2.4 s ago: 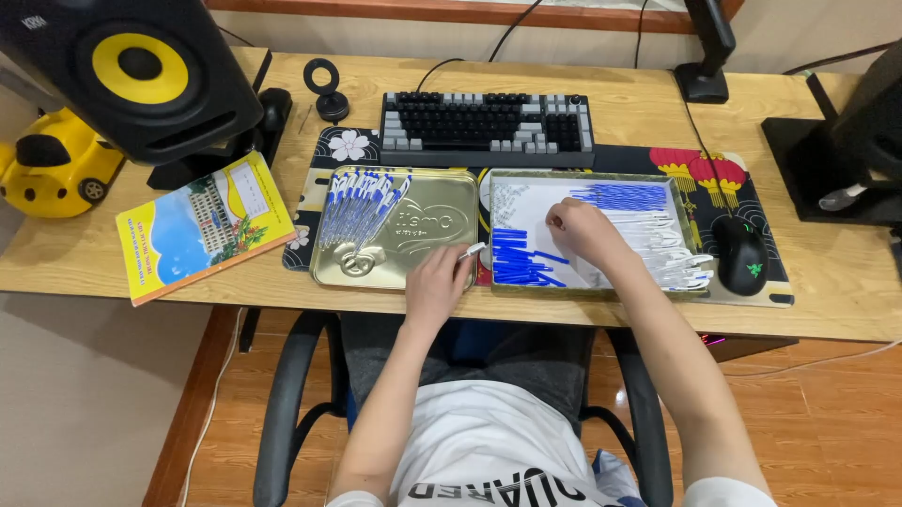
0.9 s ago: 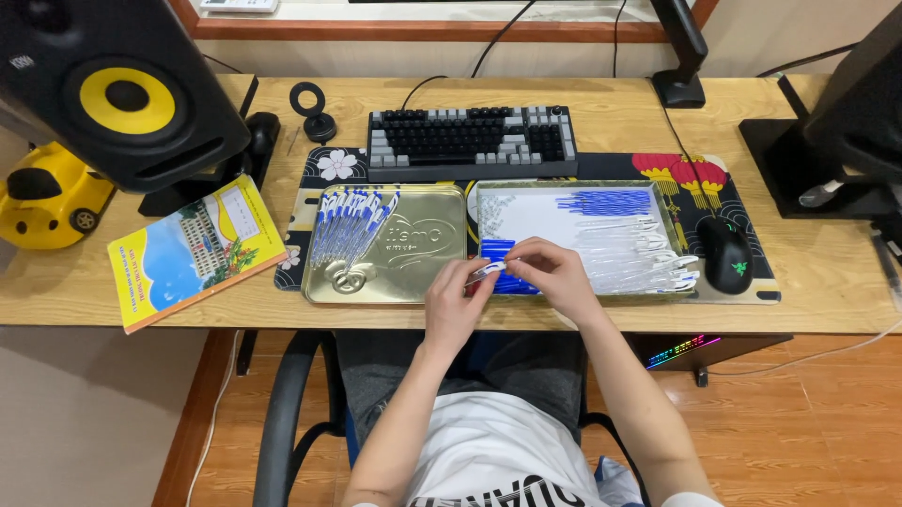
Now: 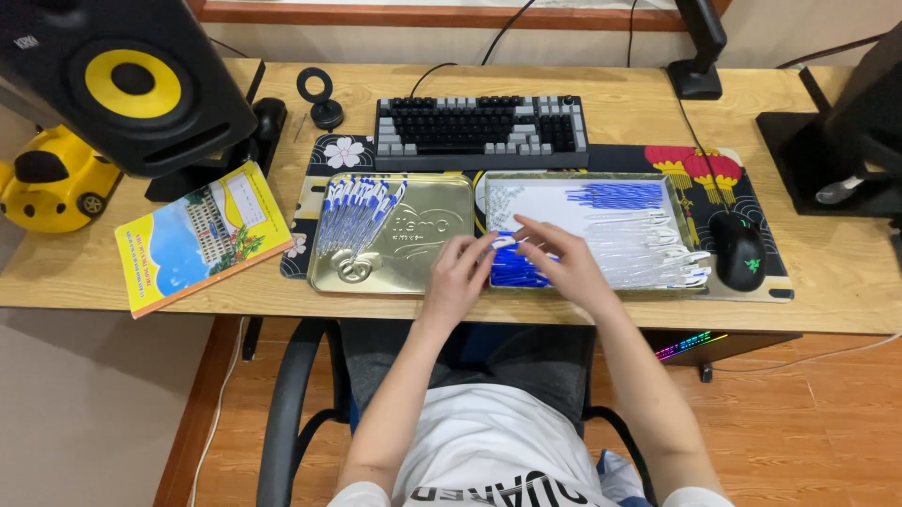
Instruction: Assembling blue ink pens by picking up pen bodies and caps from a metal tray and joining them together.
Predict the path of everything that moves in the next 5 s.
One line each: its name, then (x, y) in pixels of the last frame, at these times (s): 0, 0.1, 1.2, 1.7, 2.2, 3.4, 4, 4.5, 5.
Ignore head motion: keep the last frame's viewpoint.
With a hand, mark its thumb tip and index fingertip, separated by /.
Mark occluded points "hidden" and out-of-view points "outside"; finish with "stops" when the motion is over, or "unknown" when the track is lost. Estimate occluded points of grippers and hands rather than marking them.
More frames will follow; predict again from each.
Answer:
clear pen body with white clip: (489, 248) (480, 239) (475, 242) (473, 242) (472, 251) (471, 242) (474, 245) (471, 241) (478, 239)
thin blue ink refill: hidden hidden hidden (608, 166) (549, 213) (525, 220) (517, 222) hidden hidden
left hand: (490, 253)/(494, 235) (480, 246)/(485, 228) (476, 250)/(476, 236) (475, 251)/(477, 237) (489, 258)/(473, 247) (470, 252)/(473, 235) stops
right hand: (521, 249)/(516, 216) (547, 227)/(539, 209) (620, 201)/(619, 201) (611, 184)/(605, 165) (532, 226)/(525, 218) (514, 224)/(512, 213) (518, 217)/(509, 220) (532, 226)/(525, 220) (525, 233)/(510, 217)

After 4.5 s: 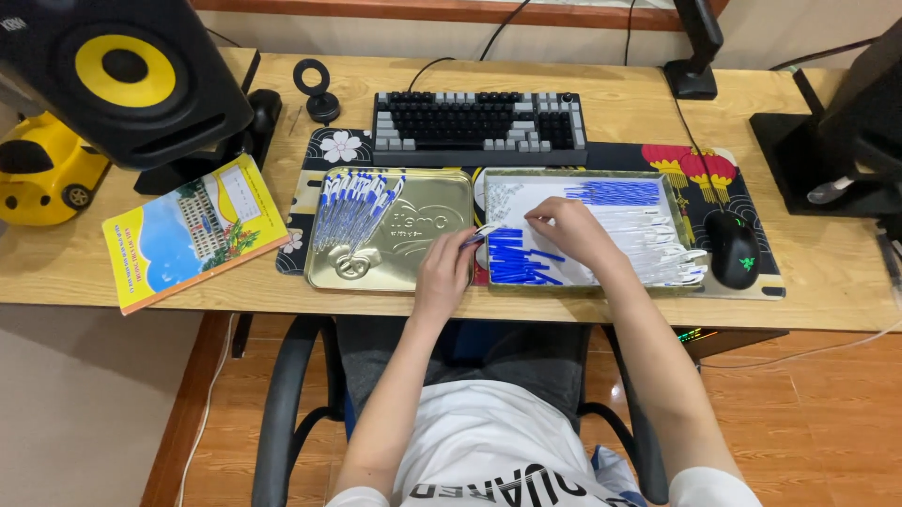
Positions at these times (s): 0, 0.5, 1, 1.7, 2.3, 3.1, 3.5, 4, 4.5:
clear pen body with white clip: (472, 238) (479, 235) (470, 239) (480, 243) (480, 242) (507, 267) (501, 258) (495, 250) (496, 237)
blue pen cap: hidden hidden (516, 233) (516, 235) (514, 237) hidden hidden (521, 240) (528, 219)
left hand: (474, 246)/(476, 229) (475, 245)/(476, 232) (469, 244)/(470, 233) (472, 248)/(478, 241) (469, 250)/(479, 243) (505, 276)/(519, 270) (491, 265)/(500, 252) (485, 256)/(488, 248) (491, 243)/(492, 231)
right hand: (533, 224)/(526, 217) (525, 230)/(510, 214) (525, 243)/(515, 231) (535, 235)/(527, 229) (526, 240)/(520, 235) (520, 248)/(528, 202) (574, 245)/(550, 265) (487, 312)/(493, 340) (540, 267)/(556, 224)

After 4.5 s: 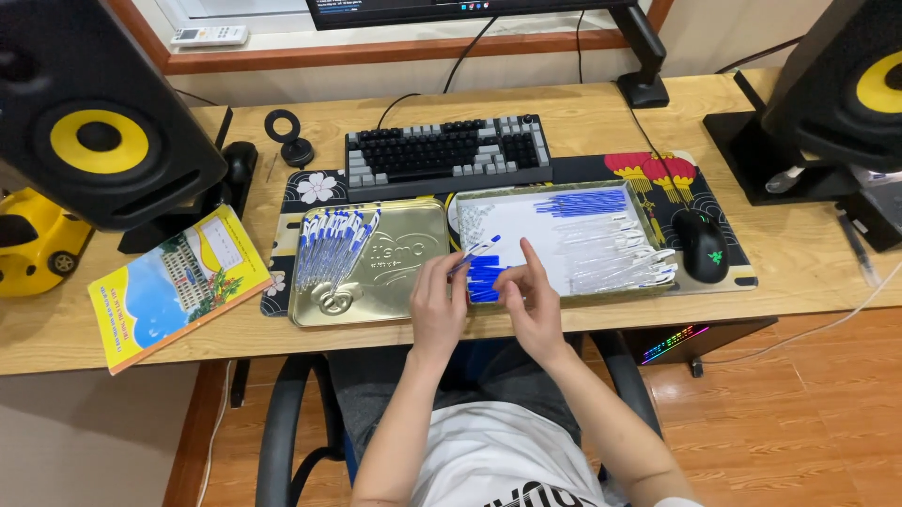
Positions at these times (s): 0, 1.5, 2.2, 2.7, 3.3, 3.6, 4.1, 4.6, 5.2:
clear pen body with white clip: (467, 259) (474, 261) (475, 260) (475, 262) (476, 260) (475, 262) (364, 238) (370, 227) hidden
blue pen cap: (495, 239) (503, 247) (503, 245) (506, 247) (506, 243) (504, 240) (374, 211) hidden hidden
left hand: (463, 266)/(462, 254) (470, 268)/(466, 269) (475, 266)/(471, 263) (472, 270)/(465, 271) (474, 266)/(468, 264) (473, 269)/(470, 264) (381, 260)/(370, 247) (375, 244)/(373, 240) (385, 231)/(380, 222)
right hand: (512, 284)/(522, 241) (505, 304)/(517, 254) (471, 349)/(455, 337) (508, 296)/(524, 245) (504, 297)/(513, 250) (482, 327)/(469, 305) (473, 333)/(457, 317) (471, 337)/(453, 330) (465, 342)/(447, 338)

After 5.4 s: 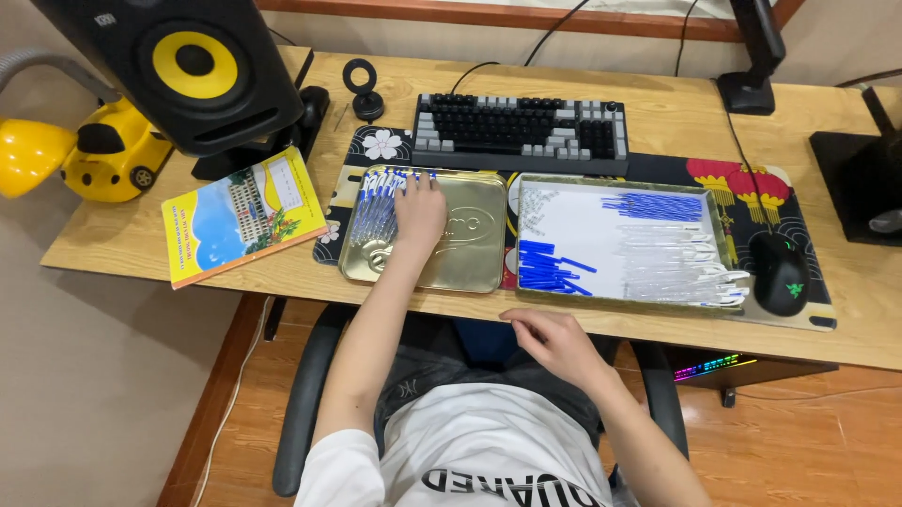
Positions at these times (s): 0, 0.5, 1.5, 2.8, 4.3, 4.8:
clear pen body with white clip: hidden hidden hidden (516, 256) (541, 278) (545, 278)
left hand: (440, 201)/(432, 187) (514, 264)/(513, 251) (509, 264)/(513, 254) (510, 258)/(517, 250) (546, 291)/(546, 272) (546, 293)/(547, 274)
right hand: (518, 323)/(502, 315) (648, 232)/(645, 228) (629, 224)/(631, 220) (545, 238)/(539, 234) (600, 253)/(601, 244) (581, 261)/(576, 254)

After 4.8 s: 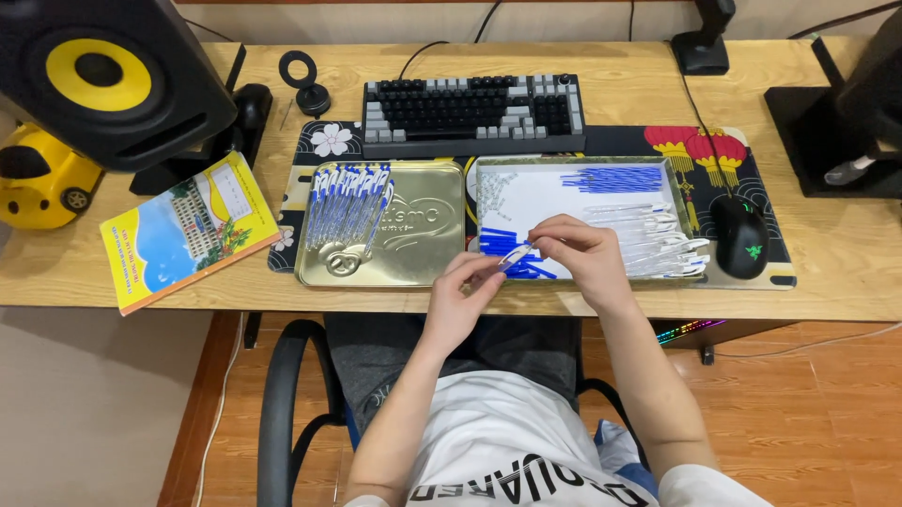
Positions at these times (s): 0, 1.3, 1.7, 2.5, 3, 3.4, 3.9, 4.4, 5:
clear pen body with white clip: (502, 263) (473, 261) (481, 266) (482, 267) (477, 268) (476, 265) (483, 269) stops
thin blue ink refill: hidden (615, 165) (567, 220) (558, 222) hidden hidden hidden hidden hidden
blue pen cap: hidden hidden hidden hidden hidden hidden (549, 232) (539, 240) (533, 243)
left hand: (505, 278)/(504, 259) (483, 270)/(478, 254) (490, 274)/(487, 257) (490, 278)/(485, 259) (486, 276)/(482, 259) (485, 275)/(481, 258) (492, 277)/(487, 260) stops
right hand: (535, 243)/(529, 236) (614, 167)/(618, 155) (581, 211)/(590, 200) (572, 216)/(582, 206) (536, 243)/(530, 229) (544, 239)/(532, 224) (544, 233)/(544, 216) (539, 240)/(538, 222) (534, 246)/(534, 229)

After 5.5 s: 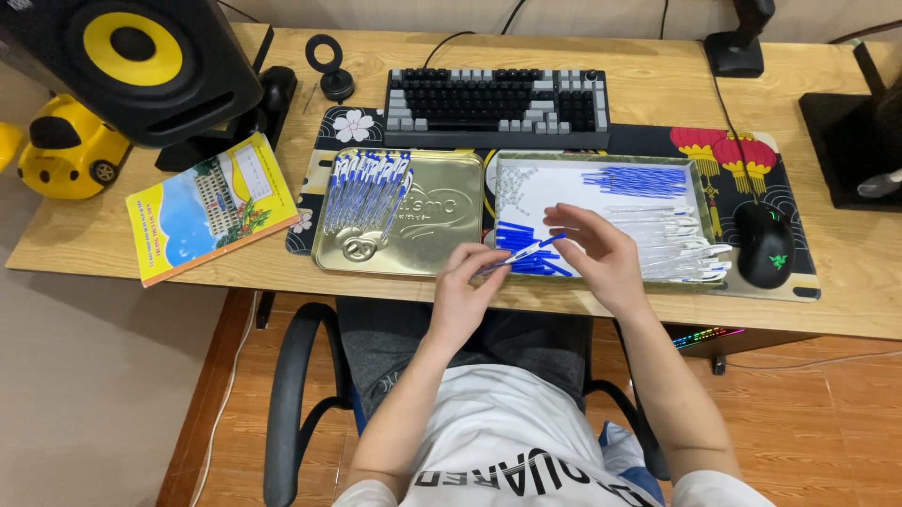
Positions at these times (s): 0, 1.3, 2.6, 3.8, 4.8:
clear pen body with white clip: (509, 261) (513, 252) (514, 249) (513, 248) (531, 254)
blue pen cap: (554, 238) (548, 239) (548, 233) (546, 236) (573, 244)
left hand: (506, 268)/(509, 254) (506, 262)/(509, 253) (509, 260)/(513, 242) (507, 258)/(508, 245) (530, 264)/(528, 248)
right hand: (551, 245)/(554, 207) outside/(653, 489) (591, 465)/(591, 477) (519, 461)/(495, 440) (554, 474)/(528, 450)

